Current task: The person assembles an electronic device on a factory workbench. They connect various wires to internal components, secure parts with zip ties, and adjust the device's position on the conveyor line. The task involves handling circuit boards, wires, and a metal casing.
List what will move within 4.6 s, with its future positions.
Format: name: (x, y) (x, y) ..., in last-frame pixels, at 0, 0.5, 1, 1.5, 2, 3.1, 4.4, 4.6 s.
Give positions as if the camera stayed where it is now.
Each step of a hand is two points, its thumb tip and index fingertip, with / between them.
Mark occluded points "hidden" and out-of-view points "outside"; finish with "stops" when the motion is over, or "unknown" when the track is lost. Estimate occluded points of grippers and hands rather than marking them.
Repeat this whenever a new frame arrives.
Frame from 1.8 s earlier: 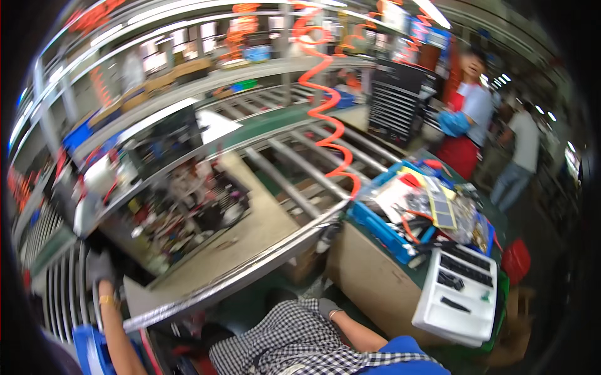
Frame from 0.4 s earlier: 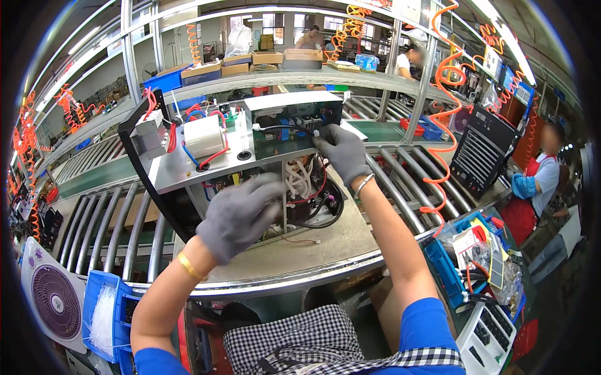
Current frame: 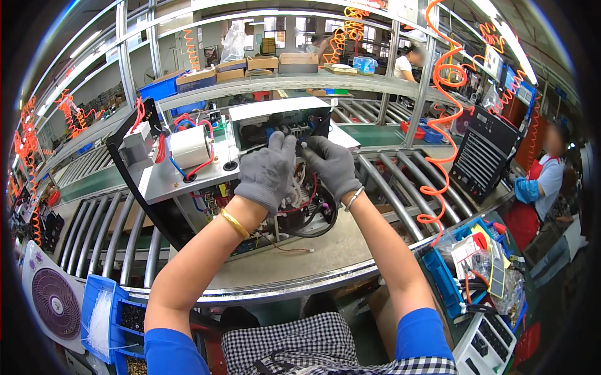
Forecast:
black cable with white connector: (300, 144) (299, 150) (300, 152) (299, 147) (298, 147) (264, 157) (292, 128) (286, 131)
left hand: (290, 158)/(287, 138) (296, 153)/(290, 149) (288, 167)/(288, 154) (289, 166)/(289, 153) (286, 165)/(289, 150) (250, 172)/(251, 138) (294, 123)/(287, 114) (280, 123)/(279, 115)
right hand: (304, 150)/(306, 141) (306, 151)/(307, 147) (304, 146)/(314, 145) (305, 143)/(311, 144) (302, 140)/(310, 142) (272, 165)/(272, 146) (296, 129)/(295, 122) (287, 131)/(288, 125)

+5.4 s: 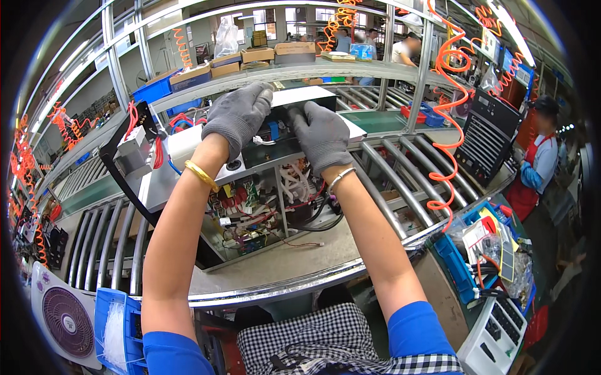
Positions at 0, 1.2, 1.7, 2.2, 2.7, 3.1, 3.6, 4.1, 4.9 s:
black cable with white connector: (284, 138) (270, 132) (270, 129) (277, 126) (280, 126) (280, 126) (275, 141) (277, 133) (289, 135)
left hand: (269, 90)/(266, 91) (277, 89)/(270, 95) (282, 91)/(273, 91) (286, 91)/(276, 96) (287, 93)/(279, 94) (288, 90)/(281, 92) (278, 92)/(272, 93) (275, 94)/(270, 94) (254, 92)/(256, 95)
right hand: (290, 110)/(302, 119) (277, 151)/(267, 144) (275, 149)/(266, 142) (280, 148)/(265, 140) (280, 150)/(264, 140) (278, 149)/(263, 138) (274, 178)/(263, 153) (270, 174)/(261, 153) (292, 157)/(299, 154)

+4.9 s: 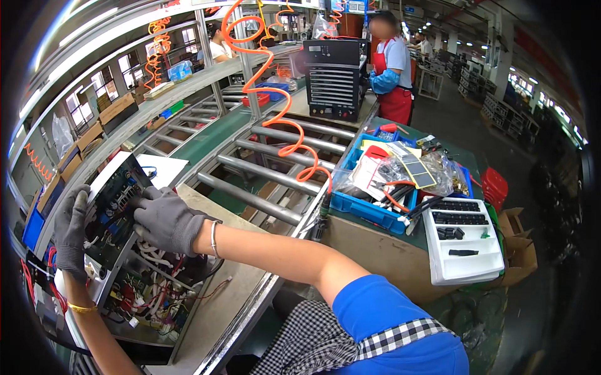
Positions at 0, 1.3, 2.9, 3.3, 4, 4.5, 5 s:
black cable with white connector: (127, 211) (125, 221) (125, 219) (126, 222) (127, 218) (113, 195) (115, 194)
left hand: (80, 194)/(87, 192) (94, 188)/(94, 182) (94, 186)/(89, 175) (92, 187)/(87, 174) (94, 187)/(86, 174) (100, 201)/(89, 194) (100, 200)/(89, 194)
right hand: (141, 230)/(146, 221) (111, 183)/(108, 170) (113, 196)/(120, 191) (113, 195)/(117, 190) (109, 194)/(115, 183) (111, 208)/(117, 189) (120, 202)/(124, 191)

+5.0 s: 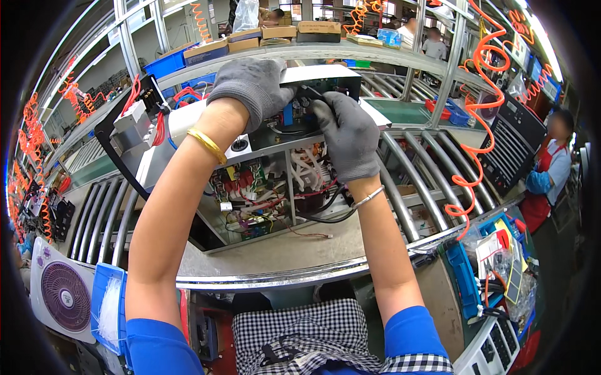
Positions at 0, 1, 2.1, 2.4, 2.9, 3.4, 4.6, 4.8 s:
black cable with white connector: (310, 95) (300, 127) stops
red and black wire with white connector: hidden (260, 205) (260, 201) (254, 201) (265, 208) (260, 193) (251, 166) (245, 159)
left hand: (290, 88)/(276, 74) (281, 92)/(264, 51) (244, 202)/(247, 194) (241, 201)/(247, 193) (236, 203)/(239, 196) (231, 157)/(237, 146) (240, 142)/(244, 133) (241, 138)/(241, 130)
right hand: (315, 105)/(323, 99) (257, 198)/(268, 197) (275, 208)/(271, 199) (271, 210)/(267, 205) (311, 231)/(300, 208) (268, 174)/(265, 167) (254, 160)/(251, 156) (253, 158)/(253, 153)

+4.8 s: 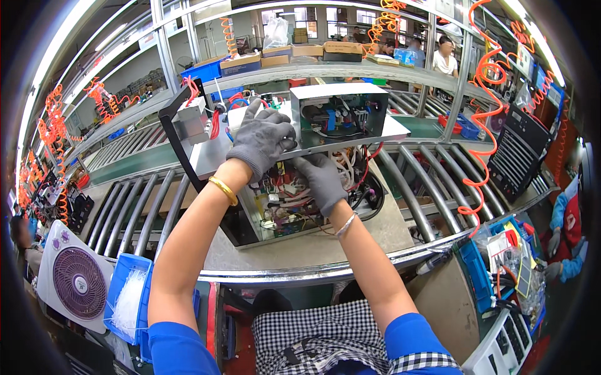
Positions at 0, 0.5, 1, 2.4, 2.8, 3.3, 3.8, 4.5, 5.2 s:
red and black wire with white connector: (292, 157) (264, 109) (274, 117) stops
red and black wire with white connector: (327, 232) (327, 232) (321, 228) (348, 233) (332, 227) (320, 213) (311, 183) (299, 166) (290, 159)
left hand: (289, 140)/(287, 134) (230, 59)/(232, 60) (250, 90)/(242, 66) (268, 92)/(262, 80) (332, 208)/(338, 190) (311, 183)/(315, 162) (272, 141)/(291, 131) (277, 141)/(285, 135) (273, 143)/(285, 136)
right hand: (296, 159)/(294, 155) (306, 202)/(301, 196) (332, 221)/(322, 220) (384, 217)/(373, 213) (342, 215)/(338, 203) (319, 193)/(319, 184) (314, 172)/(309, 168) (297, 155)/(294, 158) (291, 158)/(288, 158)

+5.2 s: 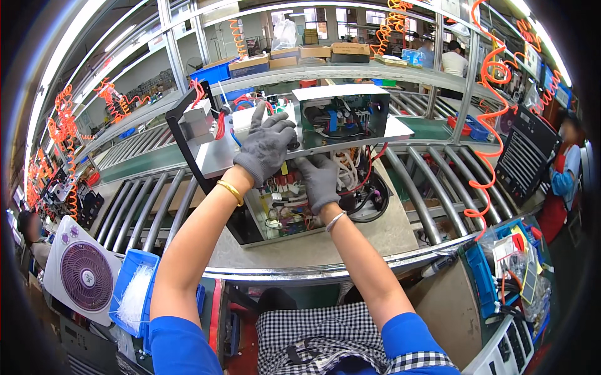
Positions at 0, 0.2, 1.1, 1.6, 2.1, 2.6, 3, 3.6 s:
red and black wire with white connector: (295, 159) (298, 154) (286, 118) (272, 107) hidden hidden hidden hidden
left hand: (280, 143)/(291, 137) (285, 143)/(296, 136) (271, 78)/(271, 74) (252, 81)/(246, 67) (291, 123)/(290, 110) (301, 139)/(292, 111) (300, 141)/(290, 105) (301, 143)/(293, 113)
right hand: (297, 158)/(294, 158) (299, 160)/(295, 155) (331, 171)/(328, 162) (303, 184)/(299, 169) (317, 180)/(326, 156) (309, 180)/(316, 178) (316, 167)/(316, 159) (318, 172)/(316, 162)

